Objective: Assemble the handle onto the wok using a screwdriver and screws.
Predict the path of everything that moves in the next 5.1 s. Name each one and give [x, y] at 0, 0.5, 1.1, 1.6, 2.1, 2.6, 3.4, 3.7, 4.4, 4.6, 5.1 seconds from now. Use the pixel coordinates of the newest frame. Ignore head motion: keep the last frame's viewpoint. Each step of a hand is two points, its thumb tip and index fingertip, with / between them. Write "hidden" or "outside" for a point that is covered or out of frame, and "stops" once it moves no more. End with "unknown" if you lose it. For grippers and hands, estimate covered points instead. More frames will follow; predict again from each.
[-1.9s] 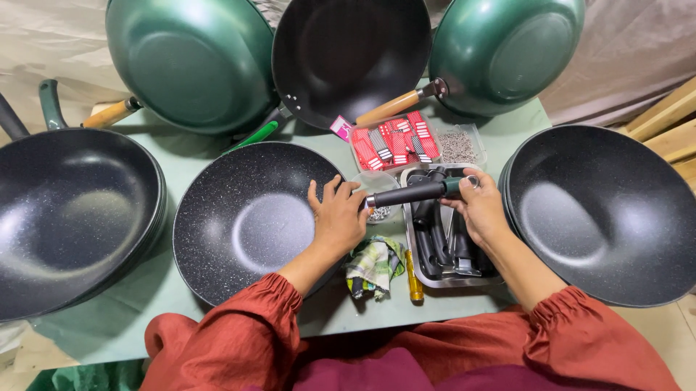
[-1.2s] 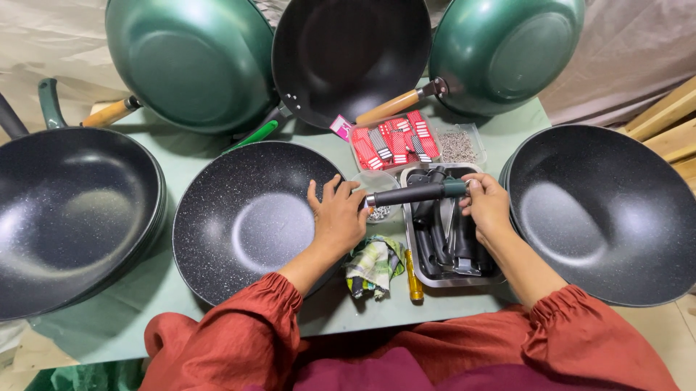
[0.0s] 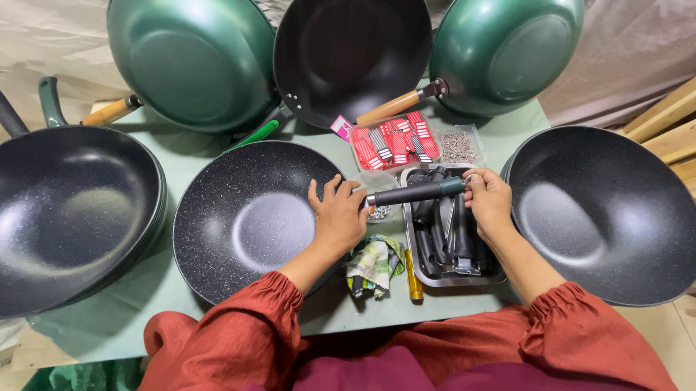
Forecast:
right hand: [477, 177]/[464, 176] [473, 175]/[464, 169] [472, 175]/[465, 171] [471, 173]/[470, 170] [471, 172]/[462, 171] [473, 169]/[460, 168] [469, 169]/[461, 168] [469, 169]/[460, 170] [449, 178]/[452, 172] stops

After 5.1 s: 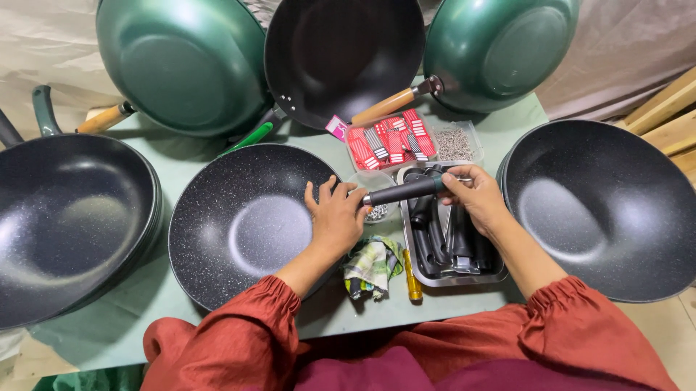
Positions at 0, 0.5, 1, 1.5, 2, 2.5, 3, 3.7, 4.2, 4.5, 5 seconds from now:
right hand: [445, 177]/[450, 173] [443, 177]/[464, 162] [444, 180]/[470, 155] [448, 177]/[447, 171] [444, 172]/[449, 172] [445, 178]/[453, 164] [444, 176]/[449, 171] [444, 172]/[448, 183] [440, 194]/[450, 167] [441, 184]/[447, 173] [439, 192]/[449, 168]

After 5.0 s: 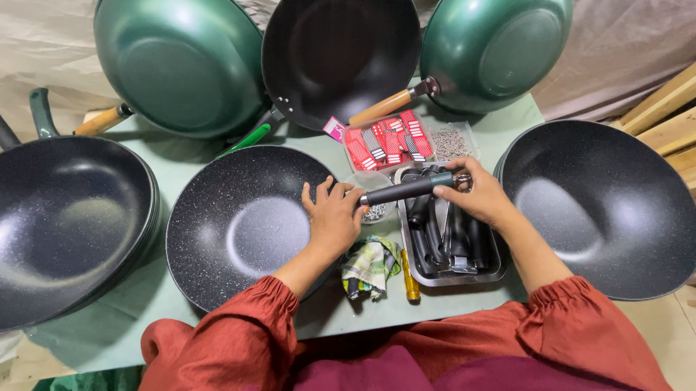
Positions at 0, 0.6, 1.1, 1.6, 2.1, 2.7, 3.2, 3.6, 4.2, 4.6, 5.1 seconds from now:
right hand: [438, 193]/[448, 169] [440, 181]/[443, 169] [437, 184]/[439, 173] [440, 204]/[444, 179] [439, 182]/[444, 176] [437, 193]/[439, 174] [444, 176]/[443, 172] [461, 187]/[448, 169] [461, 167]/[456, 167] stops

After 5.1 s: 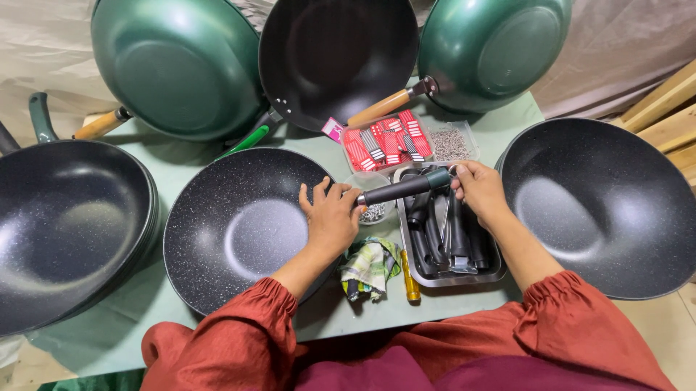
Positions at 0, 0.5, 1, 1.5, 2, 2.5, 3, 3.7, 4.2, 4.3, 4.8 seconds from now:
right hand: [461, 167]/[450, 166] [457, 178]/[449, 163] [456, 171]/[448, 174] [452, 183]/[454, 167] [461, 167]/[453, 170] [454, 175]/[453, 164] [457, 173]/[451, 172] [451, 172]/[449, 166] [441, 182]/[441, 166] [442, 179]/[441, 169] [453, 172]/[450, 162]

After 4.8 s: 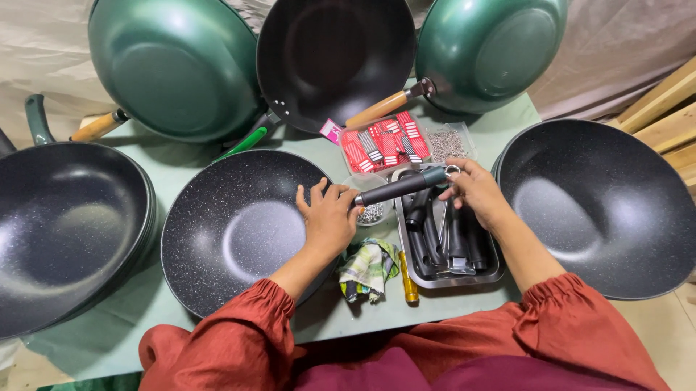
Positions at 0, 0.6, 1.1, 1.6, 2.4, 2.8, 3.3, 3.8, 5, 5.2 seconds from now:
right hand: [451, 173]/[448, 162] [453, 169]/[449, 180] [455, 180]/[453, 166] [454, 168]/[452, 179] [456, 174]/[451, 171] stops

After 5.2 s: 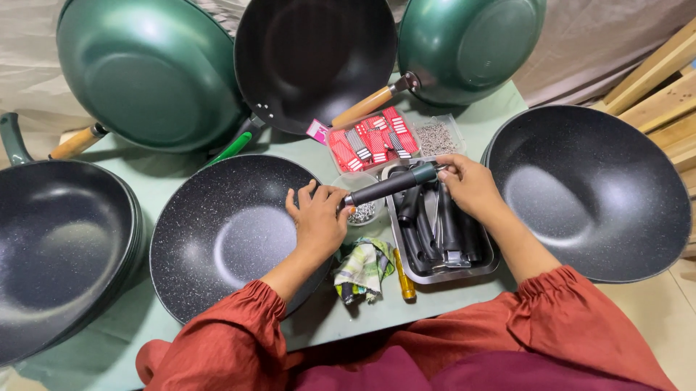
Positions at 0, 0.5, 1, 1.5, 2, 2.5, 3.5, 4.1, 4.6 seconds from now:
right hand: [444, 174]/[439, 162] [441, 163]/[439, 159] [440, 182]/[441, 160] [438, 160]/[442, 172] [444, 177]/[441, 161] [439, 163]/[436, 169] [438, 168]/[437, 161] [438, 168]/[436, 160] [436, 160]/[440, 173]

